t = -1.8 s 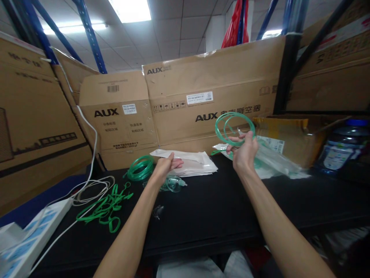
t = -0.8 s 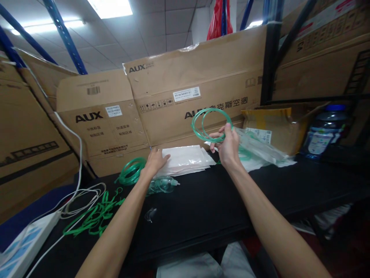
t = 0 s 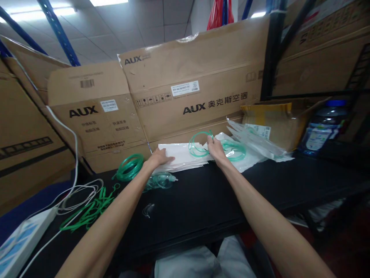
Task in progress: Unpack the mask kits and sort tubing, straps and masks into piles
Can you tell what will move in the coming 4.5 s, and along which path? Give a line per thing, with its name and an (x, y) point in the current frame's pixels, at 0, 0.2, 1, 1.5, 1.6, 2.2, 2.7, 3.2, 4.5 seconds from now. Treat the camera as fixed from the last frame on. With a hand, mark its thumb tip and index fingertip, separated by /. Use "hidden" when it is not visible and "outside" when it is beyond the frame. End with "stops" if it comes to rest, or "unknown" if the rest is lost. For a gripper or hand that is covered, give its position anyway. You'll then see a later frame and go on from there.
white plastic kit pouch: (181, 154) (179, 155) (184, 156) (173, 160) stops
coiled green tubing: (201, 144) (197, 148) (207, 125) (192, 148) (197, 160) (220, 191) (219, 196) (218, 199) (223, 190)
clear green oxygen mask: hidden hidden hidden (188, 162) (179, 174) (187, 186) (189, 187) (183, 194) (166, 214)
green elastic strap: hidden hidden (208, 161) (209, 195) (209, 204) (198, 215) stops
left hand: (171, 158)/(169, 153) (168, 158)/(165, 154) (182, 162)/(179, 157) (181, 147)/(178, 143) (175, 143)/(177, 142) (195, 184)/(189, 174) (199, 189)/(194, 174) (192, 191)/(193, 193) (201, 183)/(204, 176)
right hand: (205, 136)/(205, 136) (200, 139)/(201, 138) (222, 118)/(214, 131) (205, 128)/(207, 144) (204, 141)/(209, 155) (215, 169)/(214, 169) (196, 179)/(192, 179) (196, 184)/(192, 191) (235, 207)/(232, 211)

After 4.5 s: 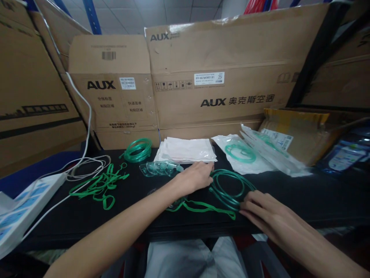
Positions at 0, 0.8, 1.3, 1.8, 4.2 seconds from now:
coiled green tubing: (232, 190) (233, 188) (231, 180) (144, 114) (138, 149)
left hand: (209, 179)/(213, 173) (226, 206)/(224, 194) (223, 189)/(225, 188) (148, 123)/(147, 128) outside
right hand: (244, 209)/(239, 212) (238, 204)/(233, 201) unknown

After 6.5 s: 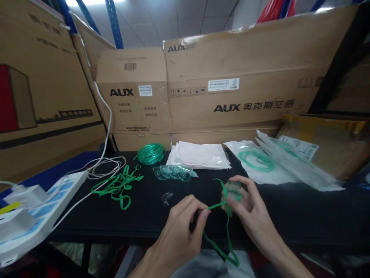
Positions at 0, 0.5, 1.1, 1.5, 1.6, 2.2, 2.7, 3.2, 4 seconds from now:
clear green oxygen mask: (232, 196) (226, 198) (224, 201) (222, 203) (220, 210) (240, 200) (232, 199) (223, 202) (213, 201)
green elastic strap: (220, 228) (212, 215) (214, 221) (214, 219) (208, 225) (211, 248) (101, 159) (121, 187) (121, 187)
left hand: (206, 213)/(209, 219) (213, 219)/(211, 214) (212, 221)/(217, 227) (210, 209)/(211, 219) (210, 211)/(209, 224) (209, 250)/(203, 263) (110, 156)/(113, 168) (177, 191)/(176, 190) (205, 196)/(205, 195)
right hand: (226, 195)/(232, 184) (220, 201)/(222, 185) (222, 201)/(220, 187) (220, 209)/(217, 185) (217, 220)/(210, 197) (231, 191)/(233, 191) (225, 192)/(224, 190) (209, 205)/(213, 190) (210, 205)/(208, 189)

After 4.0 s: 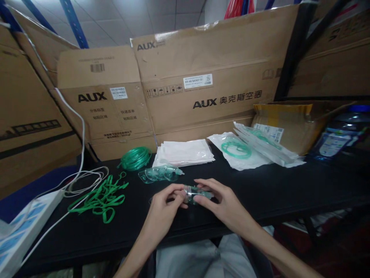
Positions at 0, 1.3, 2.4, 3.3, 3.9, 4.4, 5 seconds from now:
clear green oxygen mask: (197, 195) (204, 199) (203, 205) (196, 200) (198, 202) (195, 202) (194, 185)
small metal nose clip: (189, 194) (196, 193) (195, 201) (187, 199) (188, 202) (153, 204) (153, 202)
left hand: (187, 192)/(189, 191) (197, 202)/(198, 203) (197, 206)/(200, 196) (188, 206)/(193, 192) (189, 210)/(194, 197) (159, 192)/(160, 188) (159, 206)/(162, 193)
right hand: (194, 199)/(192, 185) (198, 194)/(191, 190) (198, 192)/(197, 194) (193, 201)/(190, 195) (195, 198)/(193, 206) (195, 197)/(193, 203) (195, 189)/(191, 179)

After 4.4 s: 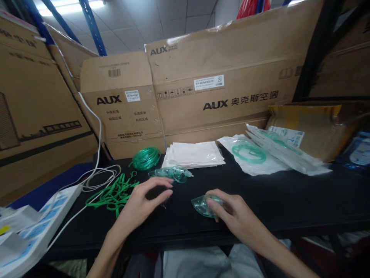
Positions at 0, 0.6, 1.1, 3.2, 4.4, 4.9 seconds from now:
clear green oxygen mask: (207, 205) (205, 189) (183, 169) (180, 172) stops
white plastic kit pouch: (249, 155) (249, 155) (249, 155) hidden (180, 131) (182, 130)
coiled green tubing: (249, 153) (249, 153) (249, 153) hidden (180, 127) (188, 132)
clear oxygen mask with green strap: hidden hidden hidden hidden (182, 128) (190, 128)
left hand: (170, 193)/(171, 189) (169, 206)/(172, 194) (177, 172)/(179, 164) unknown
right hand: (206, 201)/(204, 207) (206, 192)/(201, 182) (191, 172)/(188, 165) (261, 139)/(269, 141) (196, 148)/(200, 152) (202, 144)/(202, 145)

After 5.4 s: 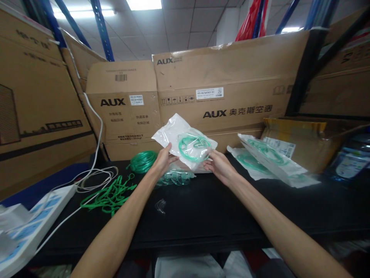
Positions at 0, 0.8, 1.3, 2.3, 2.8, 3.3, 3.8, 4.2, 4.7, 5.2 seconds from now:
white plastic kit pouch: (184, 142) (198, 157) (199, 159) (195, 158) stops
coiled green tubing: (194, 148) (238, 136) (254, 148) (239, 206) (235, 209) (231, 211) (230, 208) (230, 208) (238, 211) (238, 212)
clear oxygen mask with green strap: (198, 144) (237, 130) (250, 145) (217, 186) (207, 192) (201, 198) (192, 197) (189, 195) (184, 193) (180, 190)
left hand: (173, 142)/(177, 145) (186, 148)/(186, 158) (199, 161)/(197, 158) (224, 186)/(217, 181) (215, 192)/(214, 191) (207, 196)/(206, 195) (195, 185)/(195, 180) (215, 199)/(203, 198) (220, 198)/(216, 191) (218, 195)/(211, 196)
right hand: (205, 148)/(206, 153) (247, 131)/(241, 136) (269, 142)/(268, 152) (234, 182)/(229, 180) (220, 190)/(218, 192) (215, 189)/(213, 194) (229, 193)/(220, 185) (244, 215)/(236, 205) (232, 191)/(226, 183) (233, 191)/(228, 191)

